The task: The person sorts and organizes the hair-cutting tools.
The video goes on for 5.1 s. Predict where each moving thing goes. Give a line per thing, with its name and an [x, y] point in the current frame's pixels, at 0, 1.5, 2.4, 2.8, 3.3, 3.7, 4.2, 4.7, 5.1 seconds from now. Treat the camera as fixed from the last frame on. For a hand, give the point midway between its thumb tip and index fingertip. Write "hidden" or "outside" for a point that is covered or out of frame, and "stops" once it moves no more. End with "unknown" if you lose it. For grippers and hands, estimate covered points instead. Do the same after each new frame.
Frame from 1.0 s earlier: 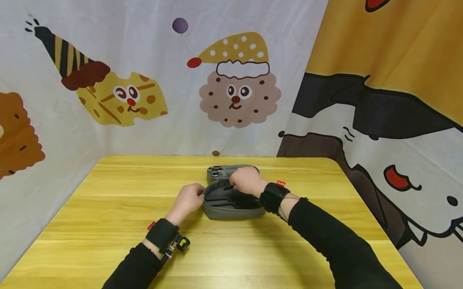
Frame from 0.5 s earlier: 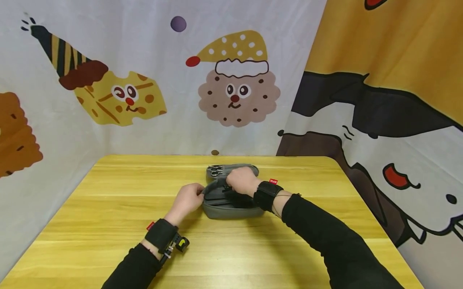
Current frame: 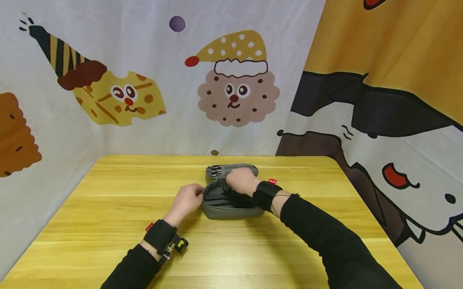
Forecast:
left hand: [205, 194] [205, 188] [204, 175] [203, 176] [206, 176] [208, 174] stops
right hand: [234, 189] [250, 169] [259, 171] [259, 173] [257, 173] [257, 175] [257, 176] [257, 176] [258, 170]

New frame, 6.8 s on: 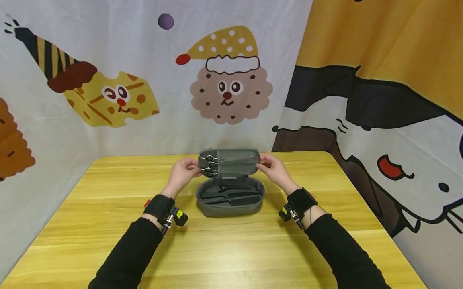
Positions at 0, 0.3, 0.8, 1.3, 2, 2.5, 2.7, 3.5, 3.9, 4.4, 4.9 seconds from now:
left hand: [201, 168] [200, 170] [199, 174] [201, 173] [202, 175] [202, 179] [202, 180] [202, 180] [205, 178] [225, 184] [234, 189]
right hand: [258, 164] [258, 166] [259, 172] [259, 173] [258, 176] [258, 180] [258, 182] [258, 183] [257, 178] [259, 173] [259, 168]

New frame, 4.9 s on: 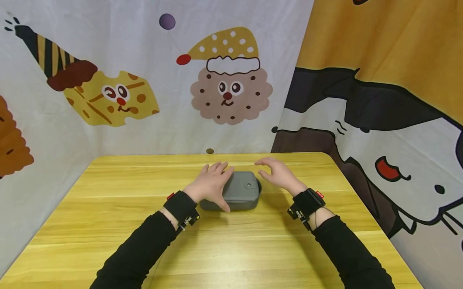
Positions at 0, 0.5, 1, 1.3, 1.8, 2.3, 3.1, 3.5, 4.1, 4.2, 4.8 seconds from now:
right hand: [258, 168] [258, 167] [257, 167] [258, 167] [258, 168] [258, 169] [255, 173] [250, 169] [241, 174] [241, 176] [243, 180]

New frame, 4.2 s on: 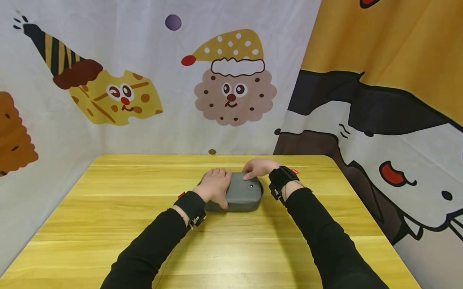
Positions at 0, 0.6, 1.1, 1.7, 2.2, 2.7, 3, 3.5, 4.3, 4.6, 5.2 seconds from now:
left hand: [232, 189] [232, 189] [229, 188] [230, 177] [230, 177] [230, 178] [230, 178] [230, 178] [233, 174] [232, 179] [234, 179]
right hand: [244, 178] [245, 181] [248, 187] [246, 194] [248, 189] [253, 191] [252, 192] stops

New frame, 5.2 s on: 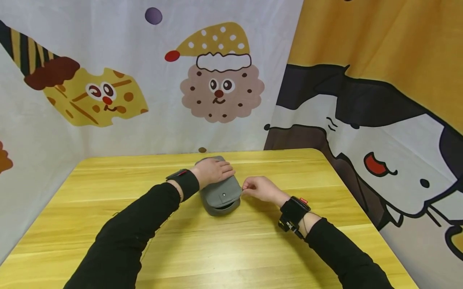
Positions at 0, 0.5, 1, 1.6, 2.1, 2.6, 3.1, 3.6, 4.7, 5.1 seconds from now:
right hand: [245, 193] [246, 192] [247, 197] [243, 206] [227, 215] [225, 215] [240, 194] [252, 182] [255, 179] [255, 183]

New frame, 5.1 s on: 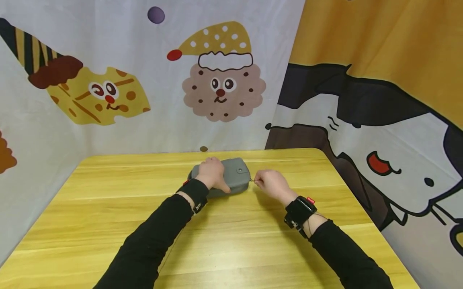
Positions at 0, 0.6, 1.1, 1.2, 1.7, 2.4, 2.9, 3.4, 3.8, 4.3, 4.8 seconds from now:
right hand: [256, 182] [251, 190] [246, 192] [245, 192] [242, 192] [230, 194] [229, 197] [236, 190] [235, 175] [231, 177] unknown

